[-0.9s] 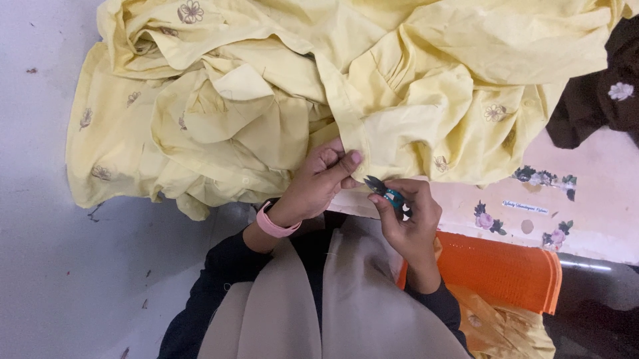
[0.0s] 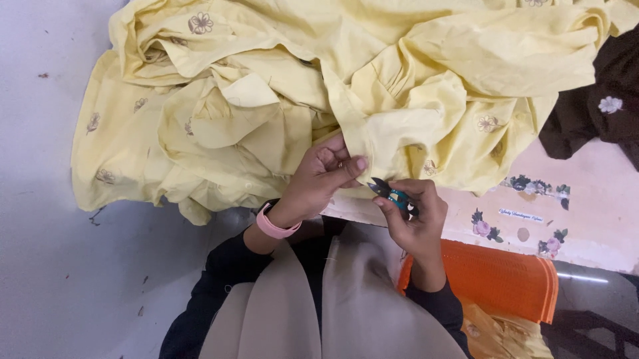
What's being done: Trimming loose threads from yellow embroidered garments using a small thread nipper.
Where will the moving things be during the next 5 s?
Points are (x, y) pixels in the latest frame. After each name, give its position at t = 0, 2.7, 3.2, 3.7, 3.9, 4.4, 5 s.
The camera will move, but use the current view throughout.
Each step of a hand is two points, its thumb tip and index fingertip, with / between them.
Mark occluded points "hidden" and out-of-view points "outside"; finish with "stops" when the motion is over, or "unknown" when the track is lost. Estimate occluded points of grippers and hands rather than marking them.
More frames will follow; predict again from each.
teal and black thread nipper: (393, 196) (419, 143) (372, 116) (389, 105) (353, 94) (417, 152) (399, 172)
yellow embroidered shirt: (404, 90) hidden (363, 34) (364, 44) (359, 40) (365, 67) (377, 76)
right hand: (375, 193)/(393, 182) (390, 143)/(396, 138) (346, 117)/(357, 132) (367, 101)/(372, 95) (340, 97)/(353, 111) (386, 149)/(401, 164) (410, 170)/(407, 165)

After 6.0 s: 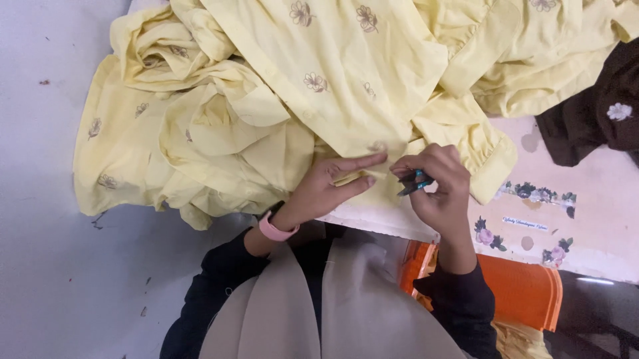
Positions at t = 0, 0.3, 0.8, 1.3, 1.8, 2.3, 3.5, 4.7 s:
teal and black thread nipper: (417, 182) (404, 160) (377, 159) (402, 165) (381, 163) (381, 166) (400, 215) (379, 187)
left hand: (369, 182)/(386, 156) (357, 157)/(374, 137) (362, 164)/(375, 145) (356, 160)/(372, 137) (360, 173)/(368, 158) (356, 170)/(365, 161) (339, 164)/(339, 133) (344, 184)/(305, 128)
right hand: (395, 166)/(393, 168) (384, 166)/(407, 144) (382, 160)/(387, 155) (388, 166)/(404, 154) (381, 164)/(389, 158) (384, 167)/(390, 163) (381, 186)/(382, 188) (359, 184)/(368, 180)

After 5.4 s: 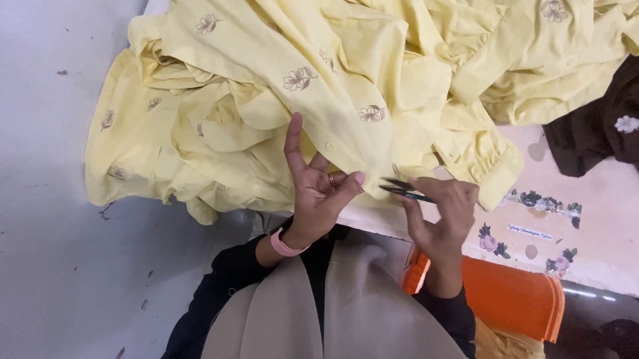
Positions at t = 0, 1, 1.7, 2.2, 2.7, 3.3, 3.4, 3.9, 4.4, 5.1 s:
teal and black thread nipper: (407, 190) (398, 177) (396, 177) (404, 172) (366, 167) (369, 169) (369, 169) (383, 166) (349, 163) (384, 163)
yellow embroidered shirt: (369, 85) (363, 84) (356, 84) (352, 83) (351, 82) (350, 83) (349, 83) (343, 80) stops
left hand: (355, 177)/(293, 124) (334, 145)/(272, 107) (350, 166)/(279, 109) (309, 132)/(249, 92) (328, 154)/(266, 111) (329, 156)/(265, 106) (330, 157)/(264, 105) (299, 142)/(247, 103) (310, 144)/(259, 103) (292, 141)/(235, 101)
right hand: (400, 193)/(414, 182) (386, 179)/(402, 168) (375, 176)/(399, 158) (383, 168)/(397, 160) (355, 167)/(367, 157) (354, 168)/(365, 158) (356, 167)/(366, 158) (358, 162)/(371, 153) (339, 163)/(346, 153) (362, 163)/(382, 146)

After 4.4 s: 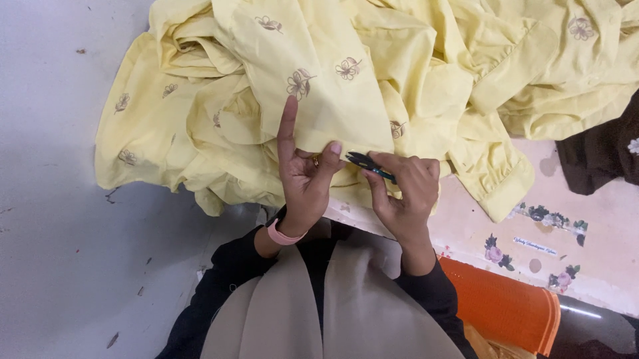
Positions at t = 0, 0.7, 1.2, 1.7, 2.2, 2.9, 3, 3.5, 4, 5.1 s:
teal and black thread nipper: (373, 167) (408, 169) (382, 172) (400, 183) (412, 184) (435, 172) (435, 172) (440, 247) (449, 185) (392, 177)
yellow embroidered shirt: (369, 85) (375, 85) (380, 87) (376, 86) (380, 87) (387, 90) (388, 90) (394, 99) (393, 97) (382, 85)
left hand: (337, 144)/(287, 99) (319, 140)/(265, 96) (346, 156)/(293, 104) (352, 162)/(290, 102) (351, 160)/(304, 105) (371, 163)/(364, 165) (372, 162)/(363, 166) (370, 154)/(349, 116) (379, 170)/(362, 126) (376, 181)/(378, 174)
right hand: (363, 165)/(371, 156) (386, 167)/(408, 152) (374, 172)/(384, 163) (399, 166)/(394, 160) (394, 180)/(413, 167) (410, 163)/(407, 176) (410, 162)/(407, 177) (413, 228)/(418, 226) (415, 187)/(442, 158) (384, 176)/(395, 167)

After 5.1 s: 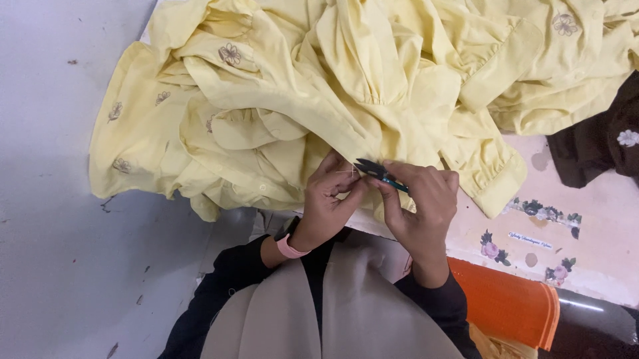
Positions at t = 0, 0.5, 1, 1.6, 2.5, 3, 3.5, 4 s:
teal and black thread nipper: (382, 175) (384, 169) (401, 188) (380, 173) (403, 192) (498, 193) (458, 178) (393, 187)
left hand: (368, 180)/(369, 173) (372, 178)/(374, 171) (359, 170)/(355, 145) (360, 171)/(353, 149) (332, 159)/(285, 125) (324, 125)/(308, 120) (362, 157)/(338, 129) (369, 178)/(350, 148)
right hand: (375, 174)/(384, 165) (374, 171)/(385, 161) (376, 179)/(388, 175) (368, 175)/(380, 162) (367, 186)/(406, 179) (465, 185)/(465, 187) (445, 161)/(464, 152) (390, 162)/(387, 164)

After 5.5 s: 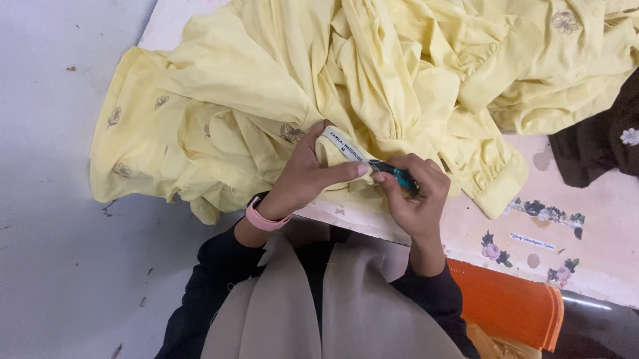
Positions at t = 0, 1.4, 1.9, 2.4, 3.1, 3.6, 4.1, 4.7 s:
teal and black thread nipper: (395, 175) (400, 239) (382, 187) (387, 181) (475, 145) (427, 178) (368, 267) (392, 185)
yellow embroidered shirt: (364, 80) (367, 86) (360, 86) (362, 87) (358, 102) (359, 104) (369, 107) (368, 109)
left hand: (358, 176)/(345, 141) (374, 188)/(353, 175) (366, 192)/(348, 176) (368, 188)/(349, 181) (339, 241)/(341, 220) (352, 212)/(354, 191) (359, 137)/(341, 120) (364, 145)/(343, 124)
right hand: (373, 170)/(386, 166) (381, 206)/(385, 203) (381, 185)/(389, 177) (381, 183)/(390, 173) (453, 137)/(468, 129) (409, 160)/(411, 165) (356, 258)/(355, 237) (388, 183)/(395, 174)

